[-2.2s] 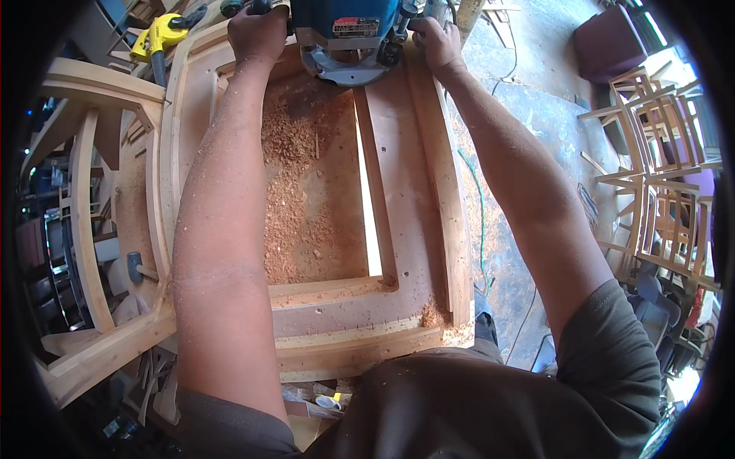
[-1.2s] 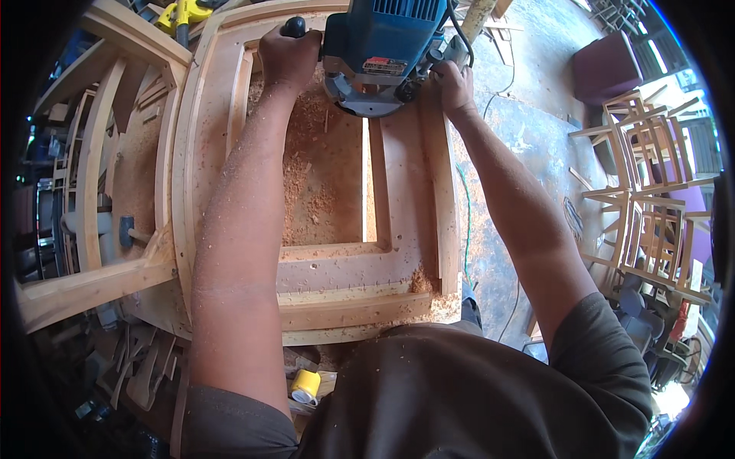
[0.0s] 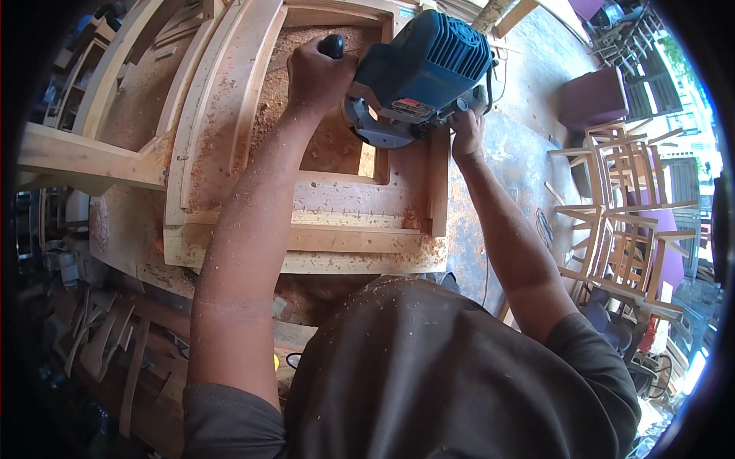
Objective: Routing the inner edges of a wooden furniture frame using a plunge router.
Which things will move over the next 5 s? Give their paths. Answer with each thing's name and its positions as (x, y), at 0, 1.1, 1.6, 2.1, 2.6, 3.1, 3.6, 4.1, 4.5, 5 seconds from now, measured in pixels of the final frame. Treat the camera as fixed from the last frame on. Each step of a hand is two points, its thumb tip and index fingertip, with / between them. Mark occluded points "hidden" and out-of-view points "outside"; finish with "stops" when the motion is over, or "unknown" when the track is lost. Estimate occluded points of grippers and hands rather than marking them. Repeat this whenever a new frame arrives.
blue plunge router: (417, 80) (419, 132) (424, 161) (419, 101) (402, 17) (394, 13) (403, 13) (405, 22) (408, 28) (412, 36)
left hand: (347, 58)/(339, 65) (342, 116)/(334, 123) (347, 141)/(336, 146) (348, 73)/(345, 78) outside outside outside outside/(350, 0) (360, 2)/(352, 9) (357, 12)/(348, 20)
right hand: (455, 114)/(451, 114) (466, 158)/(461, 143) (454, 183)/(460, 162) (451, 136)/(455, 122) (445, 39)/(441, 40) (443, 21)/(436, 18) (440, 36)/(438, 31) (441, 48)/(440, 43) (443, 60)/(442, 55) (442, 67)/(445, 65)

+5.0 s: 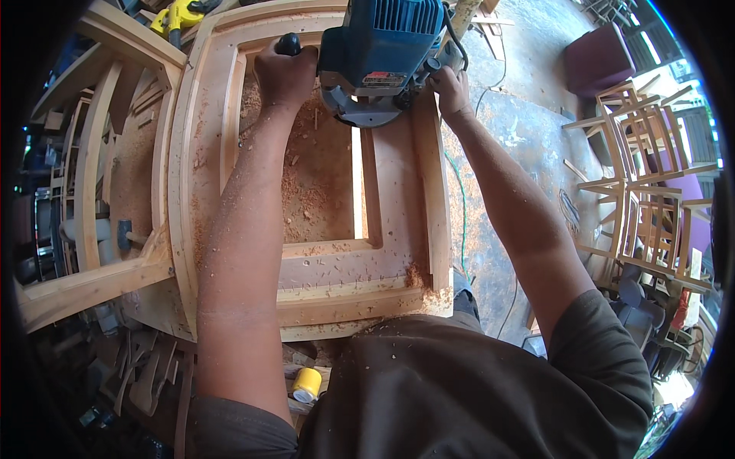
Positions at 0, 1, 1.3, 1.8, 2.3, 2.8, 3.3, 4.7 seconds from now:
blue plunge router: (381, 55) (405, 136) (411, 157) (410, 188) (422, 207) (415, 230) (399, 99) (381, 34)
left hand: (309, 49)/(303, 59) (308, 142)/(304, 152) (315, 164)/(309, 175) (321, 194)/(313, 204) (329, 216)/(318, 225) (326, 225)/(317, 233) (315, 96)/(310, 105) (318, 22)/(312, 31)
right hand: (427, 79)/(429, 77) (445, 156)/(448, 150) (453, 175)/(454, 167) (470, 196)/(461, 180) (470, 218)/(467, 200) (461, 224)/(456, 198) (447, 127)/(447, 115) (438, 49)/(432, 53)

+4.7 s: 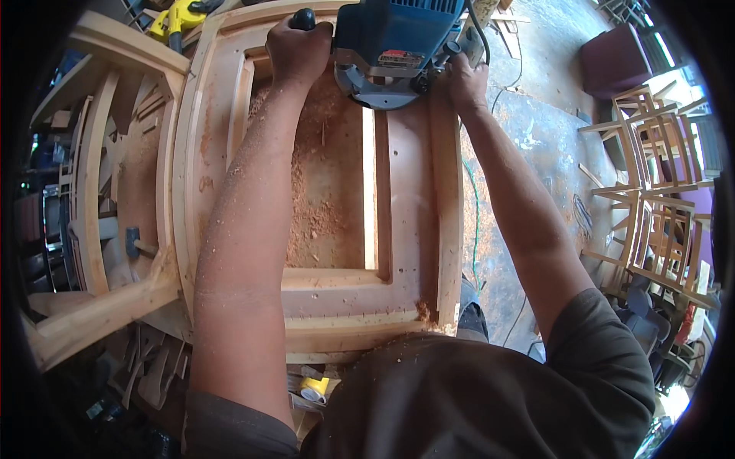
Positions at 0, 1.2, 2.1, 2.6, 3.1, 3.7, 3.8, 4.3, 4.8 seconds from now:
blue plunge router: (393, 40) (423, 195) (428, 277) (425, 242) (423, 145) (395, 59) (392, 48) (382, 36) (379, 57)
left hand: (322, 27)/(317, 37) (323, 203)/(321, 209) (331, 295)/(325, 294) (329, 247)/(324, 248) (319, 152)/(319, 159) (319, 37)/(314, 44) (314, 28)/(313, 34) (308, 6)/(298, 12) (292, 15)/(285, 18)
right hand: (455, 56)/(448, 60) (467, 202)/(463, 181) (447, 278)/(459, 251) (457, 239)/(472, 209) (471, 161)/(477, 139) (460, 57)/(452, 60) (458, 47)/(451, 52) (448, 21)/(449, 8) (450, 11)/(434, 13)

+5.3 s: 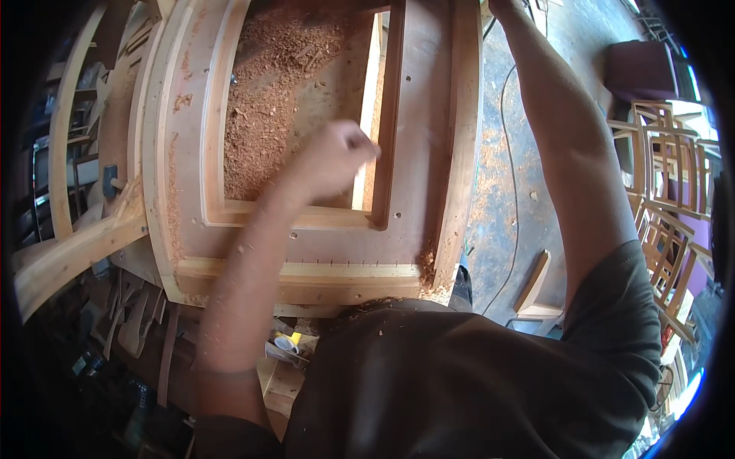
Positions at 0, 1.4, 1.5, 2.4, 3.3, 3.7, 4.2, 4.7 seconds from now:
blue plunge router: hidden outside outside outside outside (313, 22) (307, 173) (303, 155)
left hand: (367, 146)/(363, 150) (361, 167)/(349, 201) (357, 160)/(345, 197) (304, 96)/(322, 120) outside (216, 148)/(211, 148) (299, 299)/(304, 294) (312, 276)/(306, 275)
right hand: outside outside outside outside outside outside (318, 99)/(320, 90) (332, 87)/(297, 73)

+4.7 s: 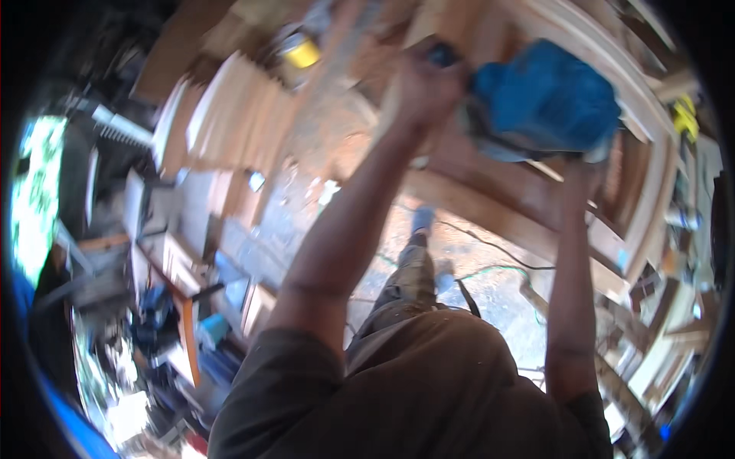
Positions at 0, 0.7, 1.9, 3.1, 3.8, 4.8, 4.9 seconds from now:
blue plunge router: (537, 103) (525, 96) (499, 20) (491, 4) (500, 2) (493, 2) (488, 1)
left hand: (454, 69)/(452, 65) (453, 56)/(447, 56) outside outside outside outside outside
right hand: (565, 143)/(578, 126) (612, 177)/(603, 163) (558, 22)/(562, 21) (552, 17)/(557, 27) (561, 12)/(562, 12) (560, 23)/(558, 23) (555, 22)/(553, 22)

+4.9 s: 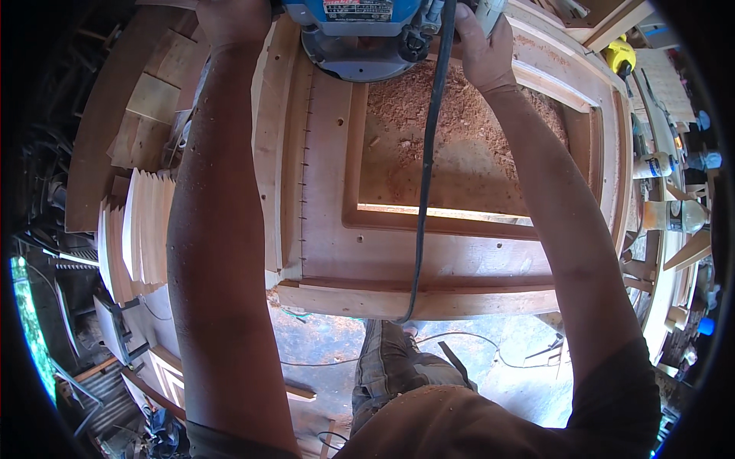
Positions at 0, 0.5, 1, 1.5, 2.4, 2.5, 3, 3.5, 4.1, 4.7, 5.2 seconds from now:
blue plunge router: (361, 18) (358, 18) (367, 12) (374, 30) (339, 176) (332, 183) (345, 132) (356, 65) (365, 36) (378, 23) (378, 31)
left hand: outside outside outside outside (246, 174)/(246, 165) (242, 179)/(239, 169) (242, 149)/(236, 135) (247, 57)/(242, 51) outside outside outside/(279, 3)
right hand: (456, 13)/(453, 13) (452, 19)/(450, 10) outside (465, 19)/(471, 23) (444, 188)/(461, 178) (439, 198)/(455, 189) (452, 142)/(463, 129) (458, 36)/(462, 34) outside outside (473, 27)/(480, 27)

